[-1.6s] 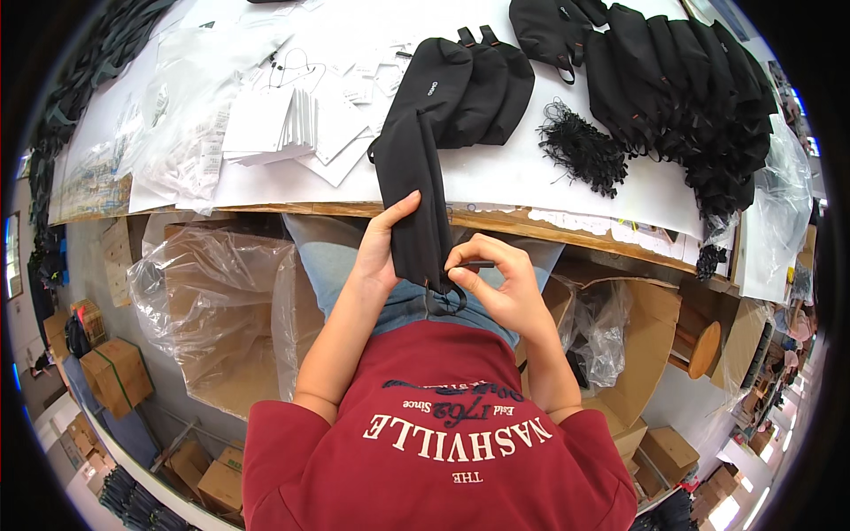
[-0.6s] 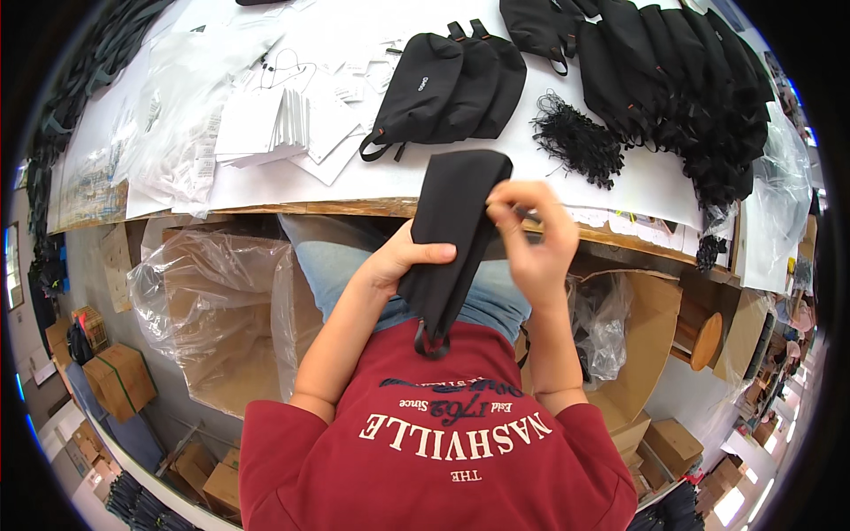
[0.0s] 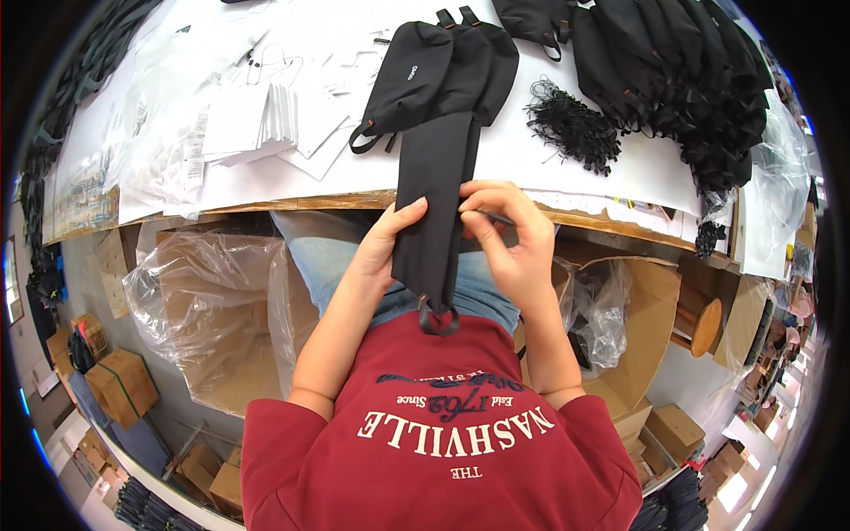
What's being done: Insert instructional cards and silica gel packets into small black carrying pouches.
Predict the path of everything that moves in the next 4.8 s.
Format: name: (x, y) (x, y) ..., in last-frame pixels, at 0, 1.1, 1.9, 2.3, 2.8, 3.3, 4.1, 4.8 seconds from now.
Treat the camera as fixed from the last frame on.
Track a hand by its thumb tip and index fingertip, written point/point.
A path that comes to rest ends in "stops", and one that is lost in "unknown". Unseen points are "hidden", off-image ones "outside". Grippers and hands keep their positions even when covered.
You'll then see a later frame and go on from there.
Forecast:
black zippered pouch: (434, 210) (409, 189) (413, 188) (467, 230) (437, 198) (452, 192) (470, 227) hidden
left hand: (419, 203)/(443, 193) (390, 186)/(419, 190) (399, 195)/(426, 193) (453, 245)/(468, 219) (417, 197)/(440, 195) (419, 201)/(438, 187) (400, 221)/(405, 198) (326, 232)/(360, 226)
right hand: (469, 211)/(471, 205) (431, 271)/(431, 264) (424, 275)/(430, 266) (528, 169)/(534, 170) (429, 279)/(434, 271) (458, 264)/(460, 198) (533, 260)/(532, 219) unknown

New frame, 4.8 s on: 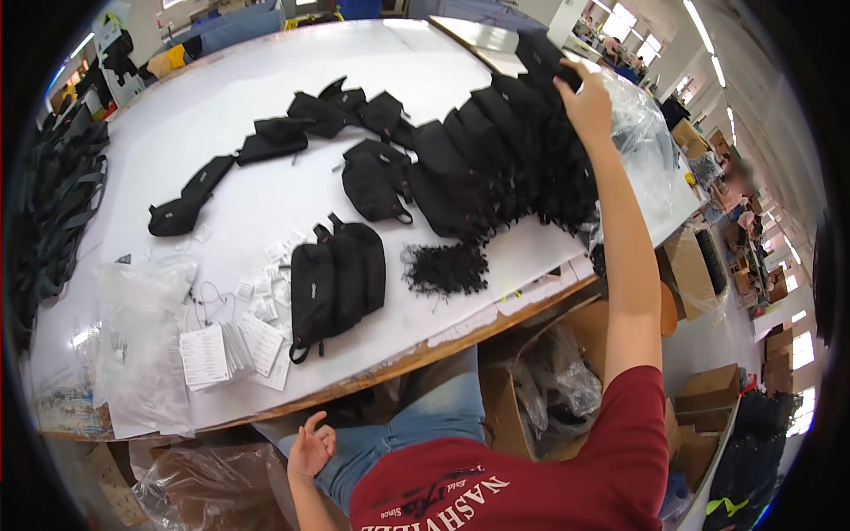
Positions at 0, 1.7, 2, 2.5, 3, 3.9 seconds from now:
thin black tag string: hidden (436, 292) (450, 241) hidden hidden hidden
right hand: (556, 81)/(562, 64) (434, 319)/(438, 310) (453, 241)/(462, 240) (448, 225)/(440, 229) (418, 316)/(417, 323) (390, 388)/(396, 390)

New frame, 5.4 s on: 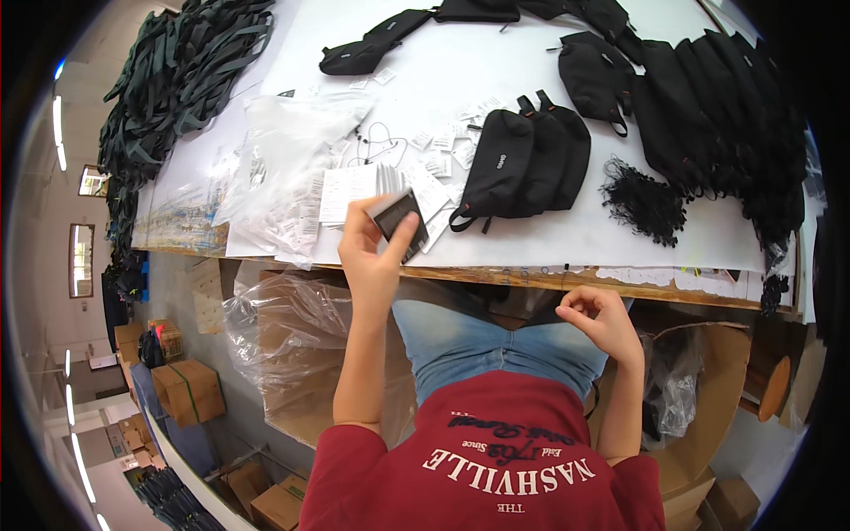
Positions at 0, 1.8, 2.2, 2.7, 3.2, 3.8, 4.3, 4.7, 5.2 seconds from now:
black zippered pouch with white logo: (498, 163) (498, 163) (498, 163) (498, 163) (498, 163) (491, 161) (495, 215) (495, 235) (496, 238)
black and white instruction cards: (400, 223) (513, 359) (515, 358) (526, 347) (538, 336) (515, 340) hidden hidden hidden
thin black tag string: hidden (531, 332) (529, 326) (544, 326) (560, 326) (525, 328) (528, 296) (523, 302) (516, 307)
left hand: (413, 218)/(394, 200) (525, 333)/(521, 336) (524, 322)/(520, 326) (535, 416)/(548, 417) outside (456, 237)/(443, 216) (503, 284)/(508, 269) (506, 306)/(511, 294) (506, 303)/(508, 296)
right hand: (560, 311)/(564, 312) (533, 340)/(540, 334) (531, 332)/(531, 338) (540, 337)/(539, 340) (552, 344)/(555, 342) (524, 344)/(528, 342) (536, 305)/(539, 303) (525, 310)/(526, 301) (519, 315)/(522, 311)

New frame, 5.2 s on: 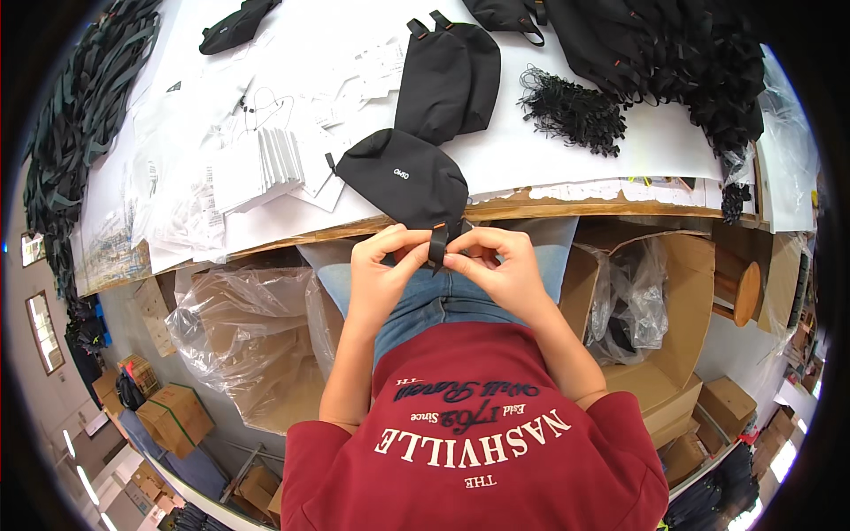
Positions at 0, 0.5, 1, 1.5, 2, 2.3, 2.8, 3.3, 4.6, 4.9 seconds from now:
black zippered pouch with white logo: (405, 178) (399, 175) (403, 184) (405, 183) (403, 181) (405, 182) (400, 181) (409, 190) (430, 233) (426, 239)
black and white instruction cards: hidden (456, 246) (452, 273) (450, 276) (478, 274) (477, 275) hidden hidden hidden hidden
left hand: (430, 249)/(431, 239) (403, 238)/(400, 233) (410, 251)/(400, 207) (429, 262)/(408, 202) (453, 266)/(438, 205) (453, 266)/(438, 207) (443, 271)/(429, 216) (392, 245)/(385, 231) (404, 257)/(401, 237) (405, 260)/(401, 242)
right hand: (448, 259)/(450, 255) (463, 248)/(462, 231) (466, 244)/(466, 234) (463, 263)/(467, 257) (465, 253)/(461, 254) (466, 255)/(461, 256) (447, 262)/(453, 261) (449, 193)/(443, 168) (474, 222)/(457, 201) (470, 227)/(452, 205)

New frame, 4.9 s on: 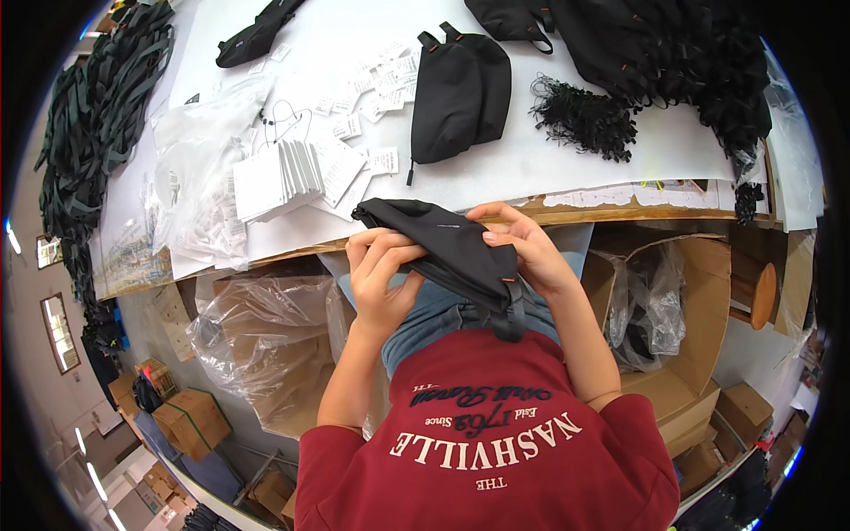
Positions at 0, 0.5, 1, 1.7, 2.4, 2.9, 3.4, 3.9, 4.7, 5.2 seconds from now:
black zippered pouch with white logo: (444, 248) (448, 258) (428, 232) (451, 308) (465, 287) (471, 288) (458, 285) (461, 218) (409, 201) (450, 218)
black and white instruction cards: hidden hidden (506, 242) (528, 204) (529, 208) hidden hidden hidden hidden hidden
thin black tag string: hidden hidden (472, 202) (513, 254) hidden hidden hidden hidden hidden hidden
left hand: (423, 269)/(419, 251) (422, 280)/(422, 266) (425, 259)/(409, 253) (446, 338)/(450, 328) (448, 310)/(437, 292) (460, 299)/(457, 286) (376, 165)/(369, 150) (429, 207)/(406, 167) (394, 212)/(413, 191) (448, 231)/(448, 198)
right hand: (485, 236)/(469, 214) (487, 239)/(468, 221) (519, 240)/(505, 207) (525, 196)/(507, 199) (534, 190)/(543, 212) (484, 301)/(498, 285) (495, 303)/(505, 290) (507, 250)/(517, 239) (521, 247)/(535, 225) (528, 199)/(511, 179)

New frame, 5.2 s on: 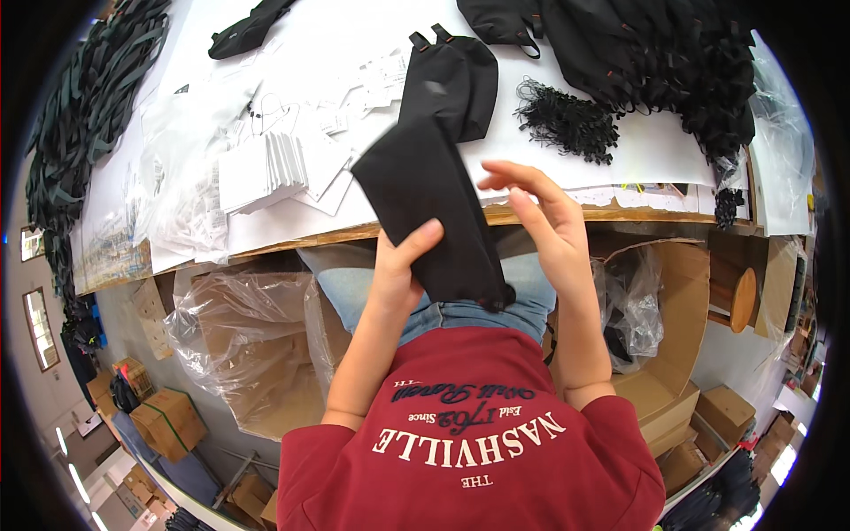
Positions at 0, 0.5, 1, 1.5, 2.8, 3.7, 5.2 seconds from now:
black zippered pouch with white logo: (433, 212) (450, 226) (397, 200) (440, 204) (509, 131) hidden hidden
left hand: (431, 224)/(431, 194) (446, 224)/(452, 209) (374, 189)/(396, 178) (361, 201)/(374, 174) (356, 244)/(372, 225) (385, 270)/(390, 269) unknown
right hand: (511, 194)/(494, 174) (492, 188)/(498, 182) (453, 285)/(459, 280) (477, 248)/(455, 199) (588, 155)/(587, 120) unknown

